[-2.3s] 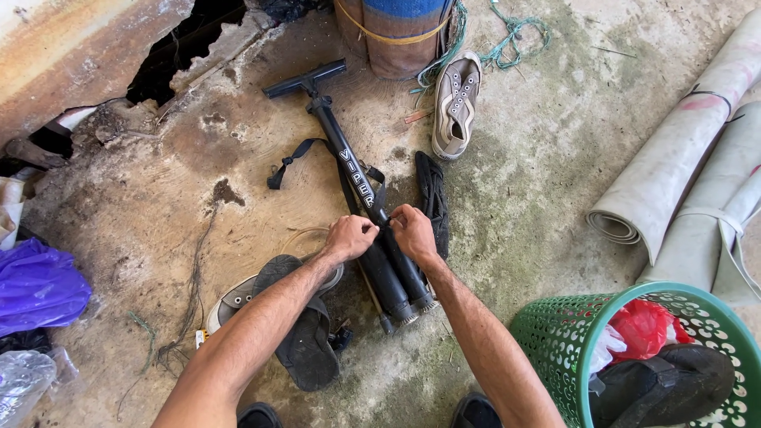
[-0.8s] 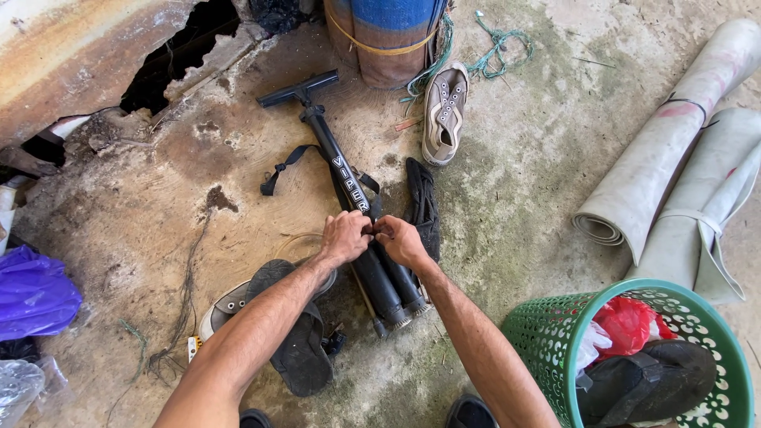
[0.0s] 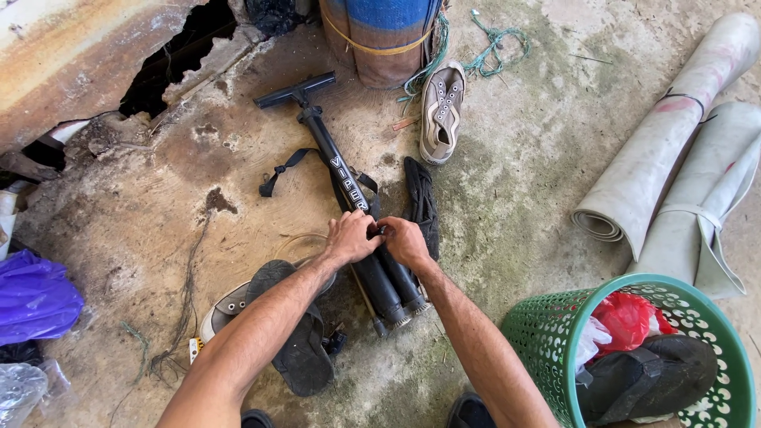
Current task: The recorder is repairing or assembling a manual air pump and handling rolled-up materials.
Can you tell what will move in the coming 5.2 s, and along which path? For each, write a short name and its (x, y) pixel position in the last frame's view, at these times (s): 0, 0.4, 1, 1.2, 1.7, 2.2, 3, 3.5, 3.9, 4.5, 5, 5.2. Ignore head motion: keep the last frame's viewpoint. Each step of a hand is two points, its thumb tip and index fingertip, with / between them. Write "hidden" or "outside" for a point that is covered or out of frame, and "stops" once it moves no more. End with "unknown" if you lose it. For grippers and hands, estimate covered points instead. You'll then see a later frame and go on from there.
black strap: (376, 229) (379, 232) (378, 234) (379, 231) (373, 232) (371, 217) (377, 192) (392, 179) (424, 156) (533, 108) (509, 133) (494, 126)
left hand: (380, 242)/(372, 232) (380, 239)/(373, 237) (376, 246)/(365, 241) (378, 245)/(375, 237) (356, 247)/(351, 241) (356, 209)/(354, 214) (337, 194)/(333, 187) (381, 236)/(371, 183) (405, 215)/(403, 206) (480, 162)/(474, 139) (472, 170)/(452, 166) (464, 160)/(463, 154)
right hand: (388, 233)/(379, 223) (386, 235)/(381, 224) (387, 233)/(388, 229) (386, 237)/(382, 223) (394, 224)/(392, 222) (400, 206)/(397, 213) (412, 173)/(406, 181) (421, 158)/(415, 171) (471, 114)/(458, 120) (667, 37)/(634, 41) (545, 115)/(532, 116) (474, 179)/(476, 159)

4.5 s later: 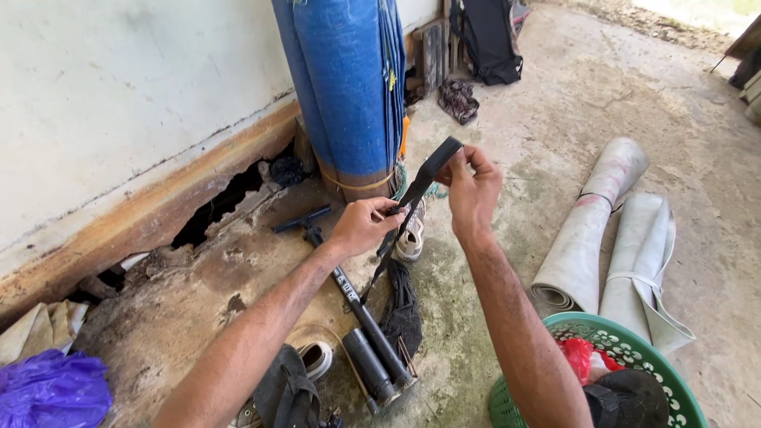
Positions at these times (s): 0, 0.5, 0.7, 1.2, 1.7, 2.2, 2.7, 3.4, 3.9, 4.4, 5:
black strap: (419, 187) (420, 205) (414, 204) (419, 198) (400, 198) (398, 176) (417, 174) (411, 168) (410, 189) (400, 200) (425, 201)
left hand: (402, 219)/(401, 211) (407, 231)/(397, 232) (399, 223)/(400, 222) (408, 206)/(409, 201) (392, 210)/(390, 191) (411, 187)/(395, 151) (401, 173)/(403, 150) (393, 165)/(396, 150) (400, 174)/(399, 167) (384, 162)/(385, 156) (415, 186)/(418, 164)
right hand: (455, 149)/(445, 152) (430, 191)/(424, 192) (411, 237)/(410, 225) (424, 221)/(418, 221) (442, 206)/(437, 189) (406, 181)/(407, 166) (424, 171)/(424, 162) (417, 172)/(414, 164) (411, 187)/(408, 185) (408, 168)/(401, 177) (427, 175)/(429, 176)

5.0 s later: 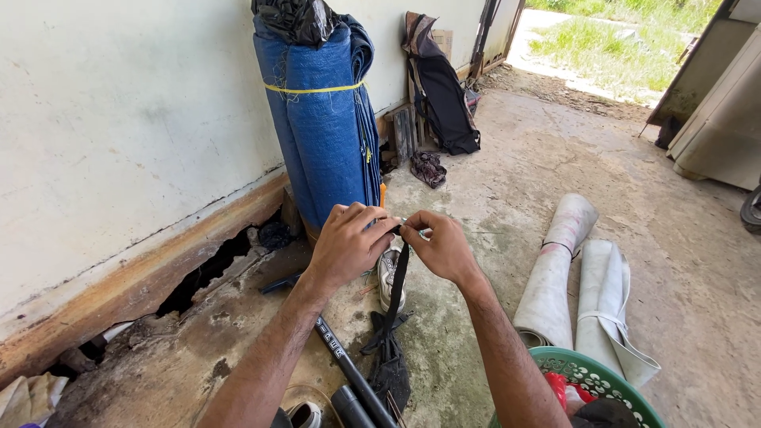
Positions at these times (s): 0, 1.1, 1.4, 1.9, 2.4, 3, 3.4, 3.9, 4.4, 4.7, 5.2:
black strap: (403, 252) (385, 249) (382, 255) (397, 245) (387, 252) (417, 246) (397, 243) (400, 248) (397, 249) stops
left hand: (394, 239)/(395, 221) (384, 221)/(383, 219) (388, 230)/(386, 226) (394, 231)/(392, 229) (383, 229)/(383, 226) (410, 257)/(411, 254) (399, 250)/(395, 227) (394, 247)/(403, 239) (397, 251)/(404, 236) (388, 240)/(399, 234) (382, 240)/(386, 214)
right hand: (404, 230)/(405, 231) (412, 217)/(401, 216) (400, 238)/(393, 231) (421, 215)/(413, 220) (403, 235)/(398, 242) (434, 218)/(427, 226) (416, 227)/(401, 223) (414, 226)/(406, 236) (414, 231)/(407, 233) (398, 249)/(392, 235) (428, 223)/(422, 208)

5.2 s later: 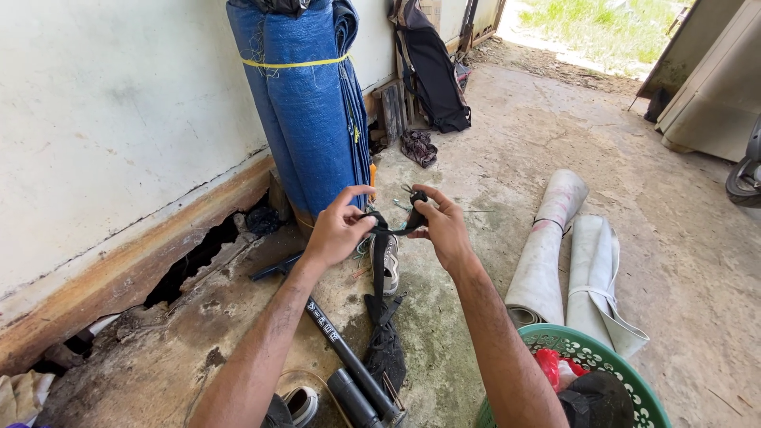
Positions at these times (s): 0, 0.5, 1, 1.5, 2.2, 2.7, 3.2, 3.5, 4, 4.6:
black strap: (383, 231) (385, 212) (390, 212) (396, 224) (374, 225) (383, 215) (389, 212) (391, 214) (401, 217) (405, 232)
left hand: (373, 221)/(376, 194) (368, 231)/(364, 224) (374, 224)/(362, 236) (390, 245)/(384, 230) (364, 206)/(356, 200) (339, 186)/(334, 189) (334, 187)/(330, 189) (351, 198)/(347, 197) (380, 263)/(378, 248) (388, 221)/(399, 228)
right hand: (419, 202)/(413, 187) (430, 198)/(423, 189) (435, 193)/(433, 184) (410, 213)/(409, 189) (378, 227)/(372, 213) (398, 223)/(394, 221) (411, 216)/(406, 215) (411, 211)/(411, 214) (418, 192)/(419, 192) (398, 203)/(395, 196)

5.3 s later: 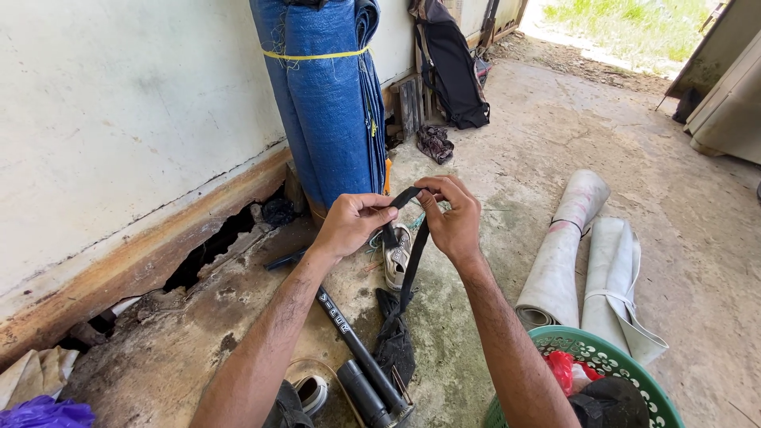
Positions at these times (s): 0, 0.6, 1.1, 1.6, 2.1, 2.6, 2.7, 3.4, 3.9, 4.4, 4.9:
black strap: (408, 196) (402, 196) (397, 194) (357, 206) (329, 212) (323, 207) (321, 206) (327, 205) (331, 192) (338, 205) (319, 204)
left hand: (395, 214)/(399, 203) (385, 206)/(390, 209) (377, 210)/(377, 217) (357, 232)/(368, 197) (337, 215)/(323, 159) (331, 211)/(310, 153) (327, 210)/(309, 153) (322, 215)/(327, 166) (333, 212)/(336, 194) (338, 207)/(348, 208) (325, 224)/(325, 176)
right hand: (417, 190)/(418, 182) (412, 193)/(413, 185) (408, 189)/(413, 183) (373, 186)/(375, 185) (335, 219)/(325, 222) (332, 220)/(317, 217) (329, 225)/(317, 226) (338, 217)/(331, 225) (345, 216)/(339, 217) (353, 197)/(351, 186) (338, 224)/(336, 227)

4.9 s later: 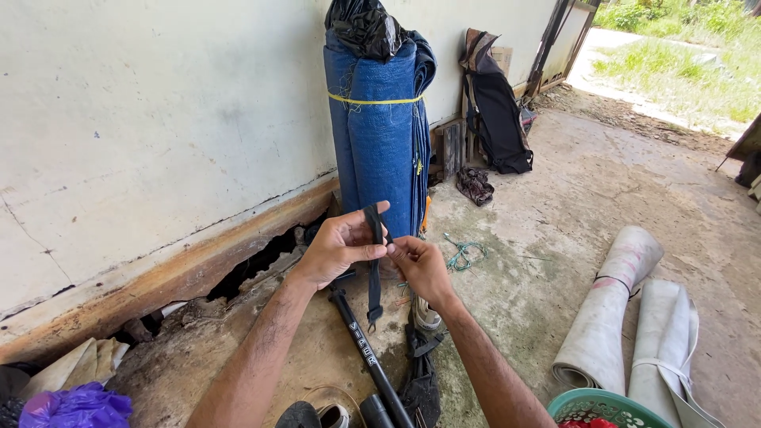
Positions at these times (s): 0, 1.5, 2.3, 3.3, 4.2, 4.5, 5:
black strap: (376, 231) (382, 251) (388, 255) (394, 275) (389, 252) (373, 238) (362, 230)
left hand: (383, 250)/(386, 206) (374, 256)/(396, 211) (386, 255)/(404, 223) (387, 299)/(397, 282) (384, 246)/(399, 213) (362, 229)/(374, 195) (348, 215)/(350, 180)
right hand: (389, 250)/(387, 253) (385, 257)/(376, 275) (387, 258)/(381, 278) (411, 257)/(407, 249) (411, 242)/(391, 232) (394, 249)/(388, 234) (378, 256)/(371, 257)

